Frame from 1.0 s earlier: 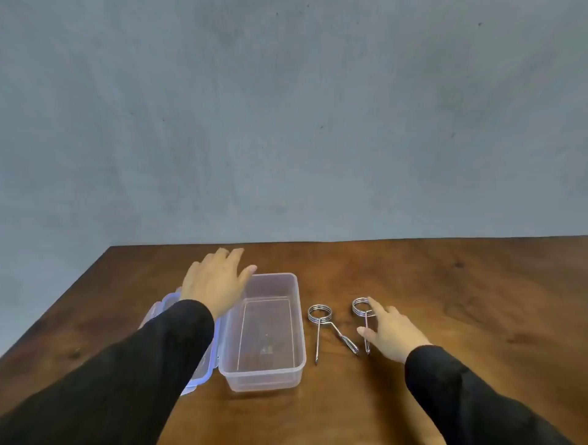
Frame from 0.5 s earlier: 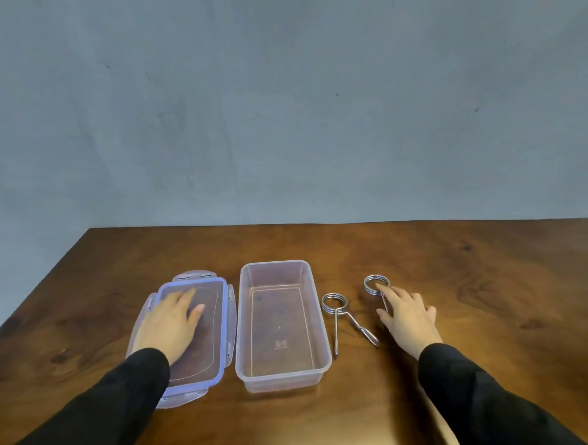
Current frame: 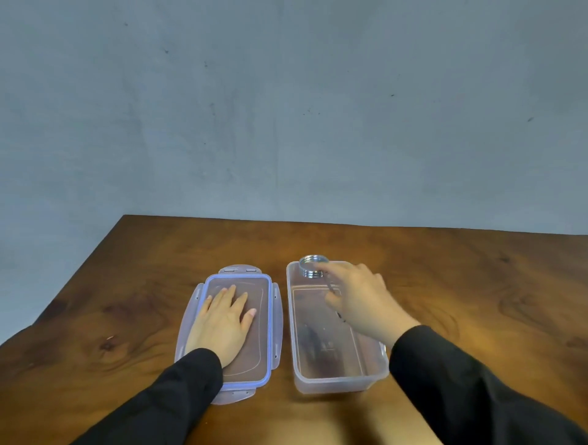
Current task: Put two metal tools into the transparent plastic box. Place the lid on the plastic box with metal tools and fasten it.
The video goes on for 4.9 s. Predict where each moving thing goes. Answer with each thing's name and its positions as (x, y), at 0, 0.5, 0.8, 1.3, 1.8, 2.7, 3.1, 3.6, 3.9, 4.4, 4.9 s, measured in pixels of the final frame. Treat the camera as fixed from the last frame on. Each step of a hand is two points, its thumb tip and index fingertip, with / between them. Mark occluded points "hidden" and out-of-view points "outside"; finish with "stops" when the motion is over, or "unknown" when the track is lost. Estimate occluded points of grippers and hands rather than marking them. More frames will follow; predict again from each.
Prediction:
metal spring clamp: (326, 280) (312, 307) (310, 306) (315, 308) stops
metal spring clamp: (387, 320) (387, 320) (387, 320) (387, 320) (391, 314) (312, 297) (311, 301) (312, 301) (317, 301) stops
clear plastic lid with blue rim: (231, 330) (231, 330) (231, 330) (231, 330) (231, 330) (231, 330) (231, 330) (231, 330) (231, 330) (229, 325) (250, 281)
left hand: (251, 306)/(245, 289) (251, 305)/(244, 287) (252, 306)/(244, 288) (251, 307)/(244, 289) (251, 309)/(244, 291) (251, 304)/(244, 287) (252, 305)/(244, 288) (253, 305)/(244, 287) (252, 302)/(247, 295) (287, 308)/(273, 303) (247, 233)/(241, 249)
right hand: (326, 286)/(312, 261) (308, 318)/(303, 294) (305, 312)/(304, 282) (375, 327)/(387, 297) (390, 319)/(387, 295) (311, 303)/(304, 281) (307, 309)/(305, 282) (303, 312)/(304, 279) (345, 281)/(347, 266) (364, 304)/(354, 293) (378, 285)/(380, 268)

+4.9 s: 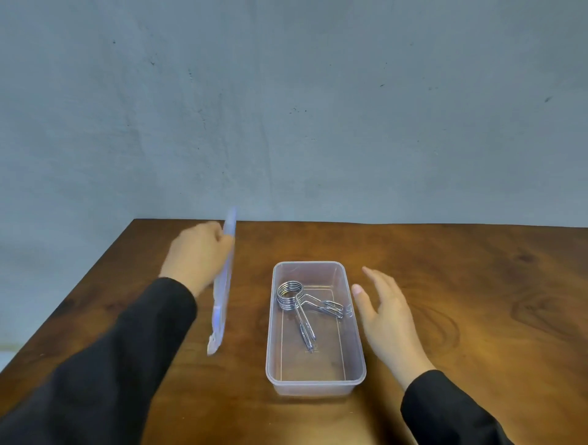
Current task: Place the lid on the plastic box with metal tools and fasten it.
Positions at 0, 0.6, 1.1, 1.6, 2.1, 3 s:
clear plastic lid with blue rim: (223, 283) (316, 298) (314, 320) (314, 322) stops
left hand: (219, 236)/(212, 252) (266, 273)/(261, 298) (265, 297)/(258, 319) (264, 302)/(268, 313) (279, 317)/(273, 293) (323, 398)/(308, 324)
right hand: (355, 288)/(362, 269) (363, 290)/(377, 323) (362, 310)/(368, 338) (358, 315)/(359, 328) (351, 321)/(339, 303) (302, 270)/(308, 257)

